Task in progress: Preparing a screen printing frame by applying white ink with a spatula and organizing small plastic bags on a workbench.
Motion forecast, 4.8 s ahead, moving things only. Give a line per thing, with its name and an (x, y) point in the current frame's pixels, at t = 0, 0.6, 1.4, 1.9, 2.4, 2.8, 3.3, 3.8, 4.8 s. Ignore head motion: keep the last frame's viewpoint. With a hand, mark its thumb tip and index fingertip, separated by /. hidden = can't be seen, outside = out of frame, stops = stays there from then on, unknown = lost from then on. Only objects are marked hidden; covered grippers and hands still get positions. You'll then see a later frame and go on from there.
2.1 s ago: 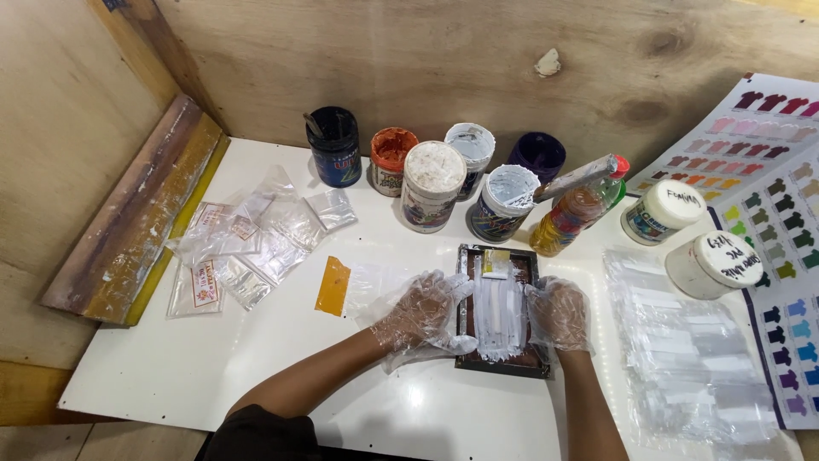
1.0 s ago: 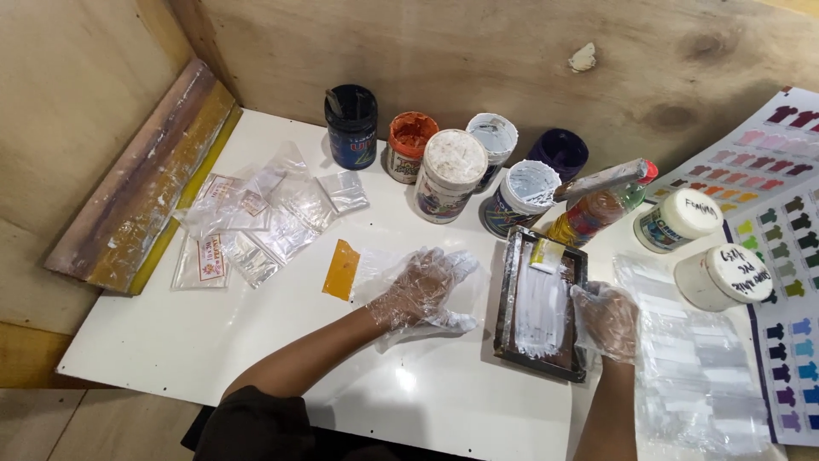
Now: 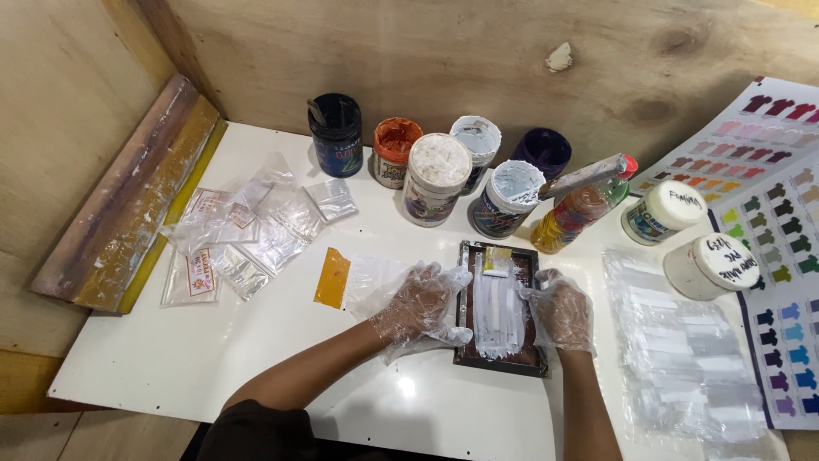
small yellow squeegee: (496, 261) (506, 271) (502, 294) (506, 346) (496, 298) (502, 348) (500, 293) (503, 326) (505, 312)
left hand: (461, 338)/(469, 279) (475, 328)/(479, 277) (466, 335)/(471, 279) (471, 342)/(470, 278) (469, 346)/(471, 278) (472, 343)/(471, 279) (471, 336)/(474, 280) (471, 343)/(474, 278) (467, 322)/(473, 284)
right hand: (525, 289)/(537, 277) (503, 248)/(510, 248) (506, 300)/(501, 301) (505, 350)/(495, 341) (516, 313)/(514, 319) (510, 355)/(508, 358) (523, 312)/(523, 315) (502, 326)/(506, 335) (505, 322)/(506, 324)

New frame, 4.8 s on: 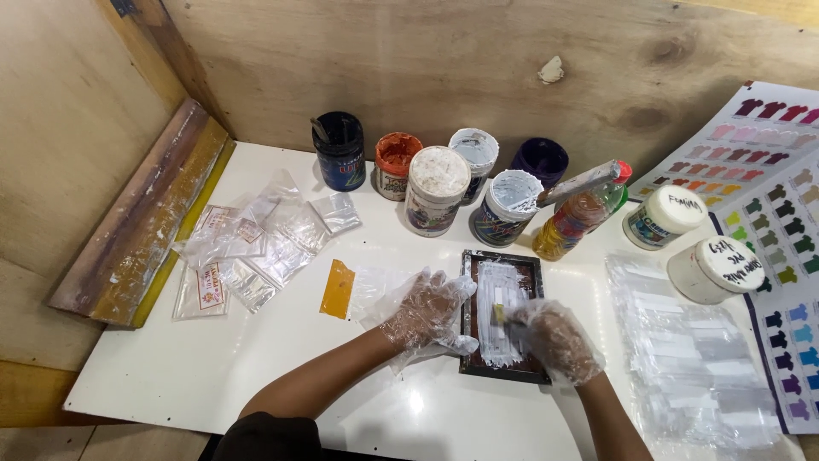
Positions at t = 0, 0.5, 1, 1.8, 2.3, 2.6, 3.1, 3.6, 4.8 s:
small yellow squeegee: (503, 314) (502, 336) (505, 258) stops
long ink spatula: (577, 183) (577, 183) (577, 183) (581, 184) (546, 180) (578, 173) (616, 257) (593, 256) (590, 260)
left hand: (467, 327)/(472, 289) (466, 339)/(471, 291) (470, 328)/(468, 290) (463, 331)/(470, 293) (472, 336)/(477, 291) (476, 349)/(475, 286) (476, 349)/(476, 285) (468, 327)/(475, 298) (475, 348)/(474, 286)
right hand: (506, 327)/(506, 328) (499, 337)/(499, 338) (512, 258)/(519, 254) (581, 181)/(627, 163) (564, 161)/(575, 159) (618, 170)/(619, 147) (691, 215)/(696, 219) (653, 215)/(682, 204) (647, 230)/(676, 226)

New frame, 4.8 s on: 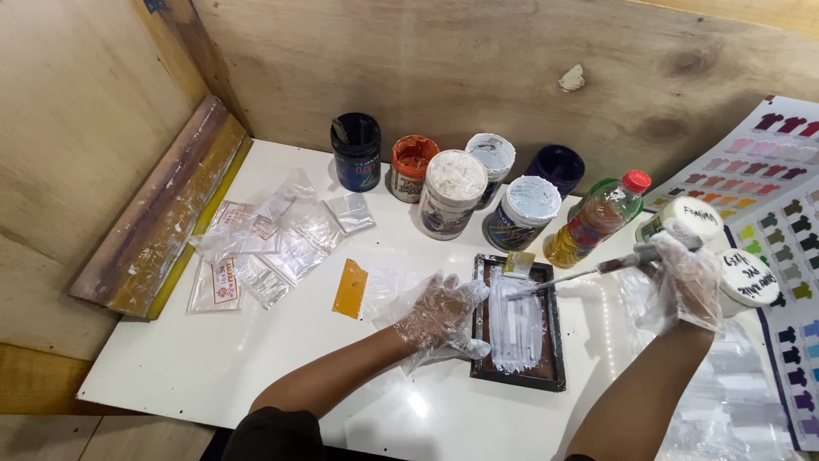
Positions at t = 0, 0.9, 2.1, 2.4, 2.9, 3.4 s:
long ink spatula: (601, 268) (618, 268) (653, 229) (611, 211) (591, 207) (593, 207)
right hand: (661, 239)/(689, 237) (683, 238)/(690, 226) (738, 236)/(745, 236) (701, 207)/(691, 220) (608, 205)/(642, 194) (539, 304)/(563, 296)

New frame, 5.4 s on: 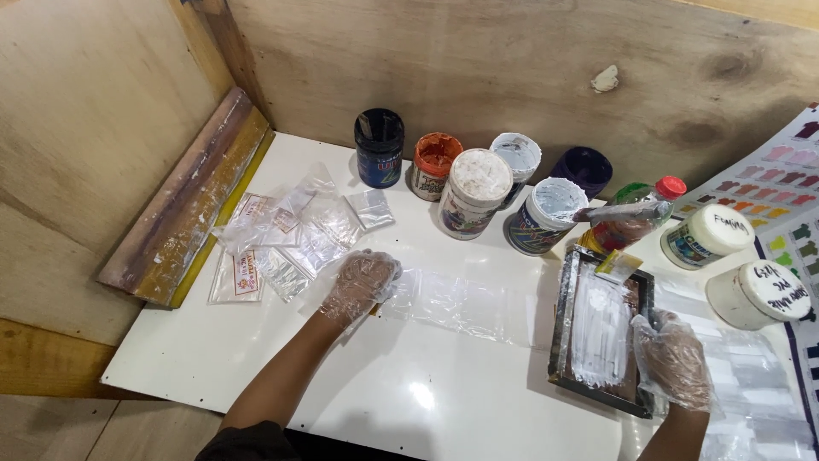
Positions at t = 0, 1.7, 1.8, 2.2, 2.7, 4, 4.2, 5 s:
small dark screen printing frame: (603, 330) (488, 315) (487, 317) (487, 317) (487, 317) (487, 317) (487, 315) (493, 318)
small yellow squeegee: (617, 266) (617, 266) (617, 266) (492, 270) (481, 319) (501, 260) stops
left hand: (390, 293)/(384, 282) (448, 337)/(450, 289) (440, 326)/(449, 288) (459, 338)/(461, 300) (457, 345)/(463, 292) (445, 345)/(454, 293) (454, 351)/(457, 289) (393, 304)/(393, 286)
right hand: (634, 318)/(640, 315) (544, 275)/(543, 264) (506, 267)/(516, 244) (489, 278)/(486, 267) (485, 323)/(481, 325) (524, 287)/(533, 282) (505, 328)/(532, 321) (531, 340)/(535, 325)

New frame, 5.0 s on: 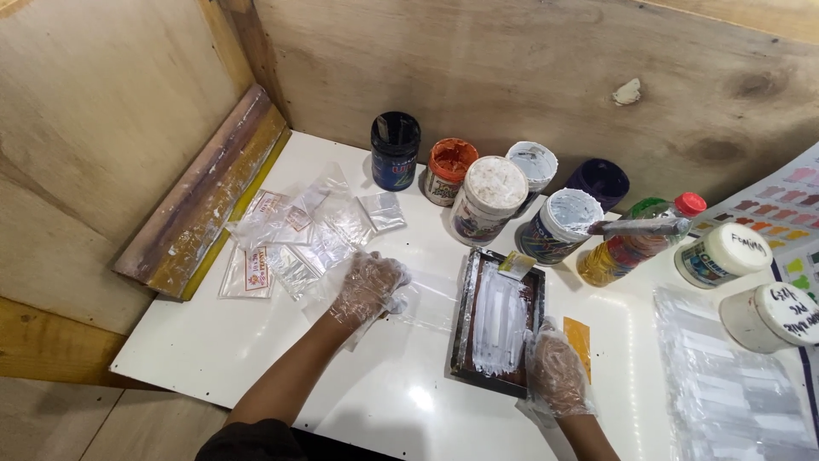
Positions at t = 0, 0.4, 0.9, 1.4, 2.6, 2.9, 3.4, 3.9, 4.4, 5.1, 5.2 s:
small dark screen printing frame: (499, 323) (563, 321) (499, 317) (453, 309) stops
small yellow squeegee: (516, 265) (516, 265) (516, 265) (516, 265) (457, 267) (453, 289) (441, 346) (450, 281) (439, 346) (456, 259) (453, 258)
left hand: (400, 303)/(401, 285) (403, 306)/(403, 284) (392, 286)/(391, 273) (419, 317)/(428, 261) (428, 312)/(421, 263) (419, 330)/(426, 279) (411, 333)/(425, 276) (412, 335)/(432, 272) (412, 334)/(428, 271) (411, 304)/(411, 288) (413, 311)/(417, 286)
right hand: (537, 347)/(542, 332) (581, 341)/(592, 332) (536, 334)/(546, 321) (485, 339)/(491, 334) (452, 274)/(457, 274) (450, 298)/(459, 302) (466, 351)/(444, 341) (462, 282)/(455, 287) (461, 352)/(449, 349) (470, 259)/(467, 245) (475, 252)/(475, 236)

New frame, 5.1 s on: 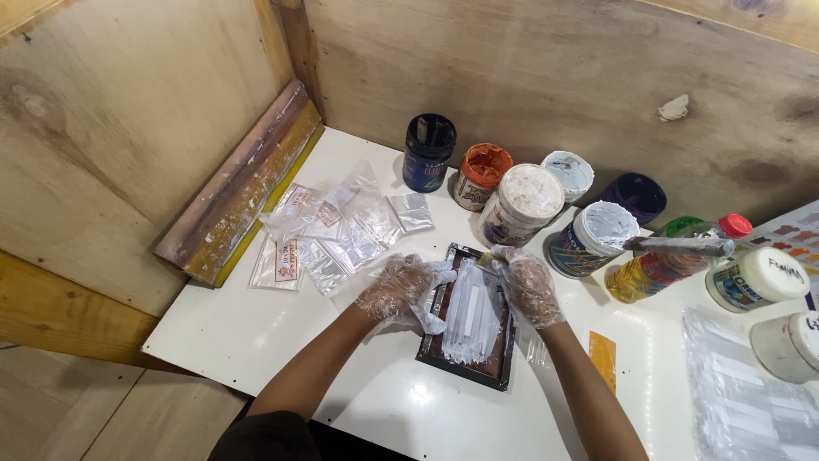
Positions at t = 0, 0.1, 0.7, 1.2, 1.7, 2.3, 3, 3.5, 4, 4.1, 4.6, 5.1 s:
small dark screen printing frame: (470, 316) (470, 316) (472, 314) (471, 314) (499, 307) (532, 317) (439, 299) stops
small yellow squeegee: (491, 261) (491, 260) (501, 249) (501, 249) (501, 249) (501, 249) (501, 249) (501, 249) (443, 237) (442, 242) (421, 277) (410, 308)
left hand: (432, 305)/(432, 289) (434, 312)/(438, 287) (428, 300)/(436, 266) (416, 289)/(418, 283) (408, 291)/(407, 284) (410, 279)/(403, 271) (412, 259)/(409, 251) (414, 265)/(400, 259) (409, 253)/(414, 251) (412, 254)/(415, 256) (406, 245)/(400, 244) (404, 241)/(407, 244)
right hand: (492, 264)/(489, 250) (499, 257)/(499, 242) (495, 332)/(522, 314) (495, 349)/(513, 329) (529, 341)/(532, 346) (560, 339)/(579, 326) (475, 324)/(481, 320) (451, 338)/(473, 328) (470, 242)/(468, 246) (465, 246)/(464, 248) (441, 301)/(440, 295) (442, 312)/(439, 325)

